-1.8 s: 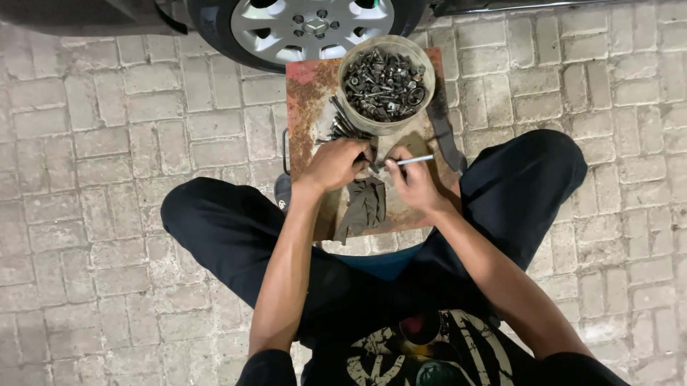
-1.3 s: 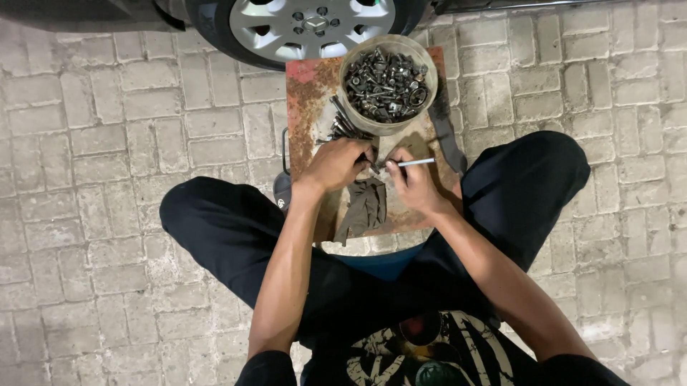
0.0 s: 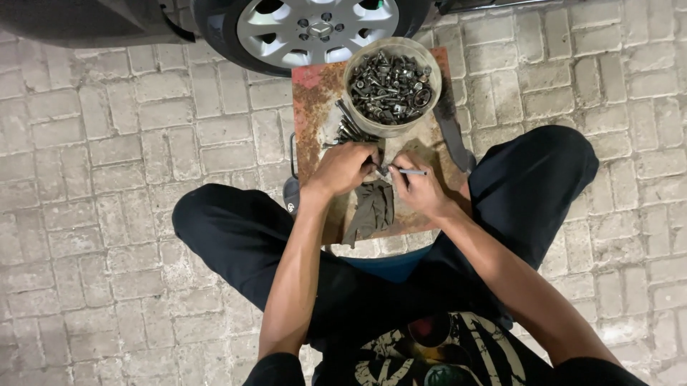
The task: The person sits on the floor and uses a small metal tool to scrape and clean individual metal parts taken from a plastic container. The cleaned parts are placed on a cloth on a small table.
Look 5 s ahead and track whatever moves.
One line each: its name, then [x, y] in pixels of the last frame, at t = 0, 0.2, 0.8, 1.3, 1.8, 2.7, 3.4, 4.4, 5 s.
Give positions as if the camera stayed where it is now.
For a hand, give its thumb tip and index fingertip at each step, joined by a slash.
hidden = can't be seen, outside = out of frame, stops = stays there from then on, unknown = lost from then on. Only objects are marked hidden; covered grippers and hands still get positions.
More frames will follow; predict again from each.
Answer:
slim silver scraping tool: [404, 172] [404, 169] [405, 166] [406, 168] [414, 159] [408, 160] stops

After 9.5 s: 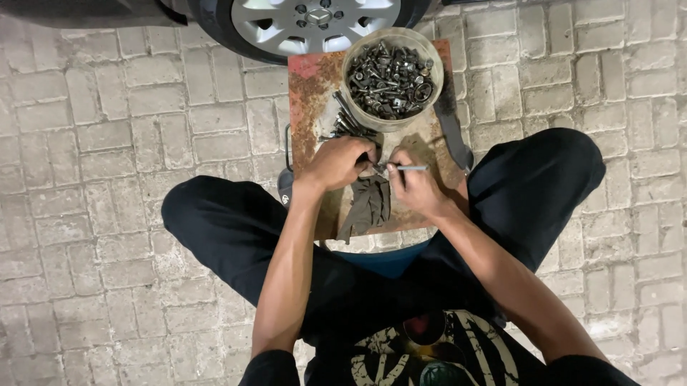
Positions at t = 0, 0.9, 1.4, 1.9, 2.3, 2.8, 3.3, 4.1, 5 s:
slim silver scraping tool: [403, 167] [401, 169] [419, 170] [415, 172] [417, 169] [409, 177] [408, 177] [413, 174] [406, 172]
right hand: [390, 167]/[393, 170] [389, 163]/[392, 170] [413, 153]/[404, 178] [402, 155]/[401, 174] [404, 151]/[399, 173] [394, 157]/[399, 177] [393, 157]/[400, 177] [400, 155]/[399, 175] [394, 151]/[400, 176]

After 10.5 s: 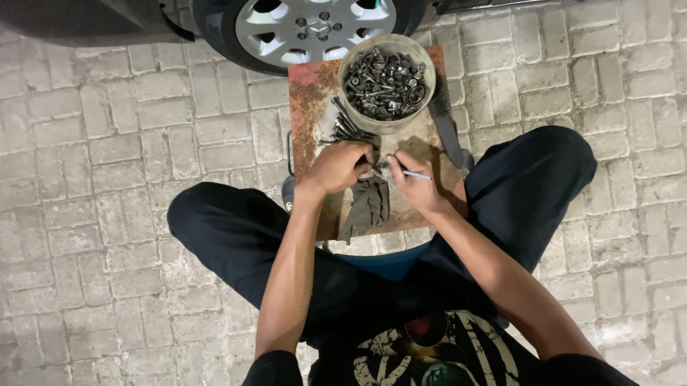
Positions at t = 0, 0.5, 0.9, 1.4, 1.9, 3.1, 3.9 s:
slim silver scraping tool: [405, 172] [406, 170] [404, 170] [405, 170] [409, 165] [411, 165] [422, 169]
right hand: [388, 156]/[396, 175] [389, 154]/[395, 175] [389, 156]/[397, 176] [392, 154]/[399, 175] [396, 150]/[401, 171] [397, 150]/[400, 173] [402, 158]/[397, 161]

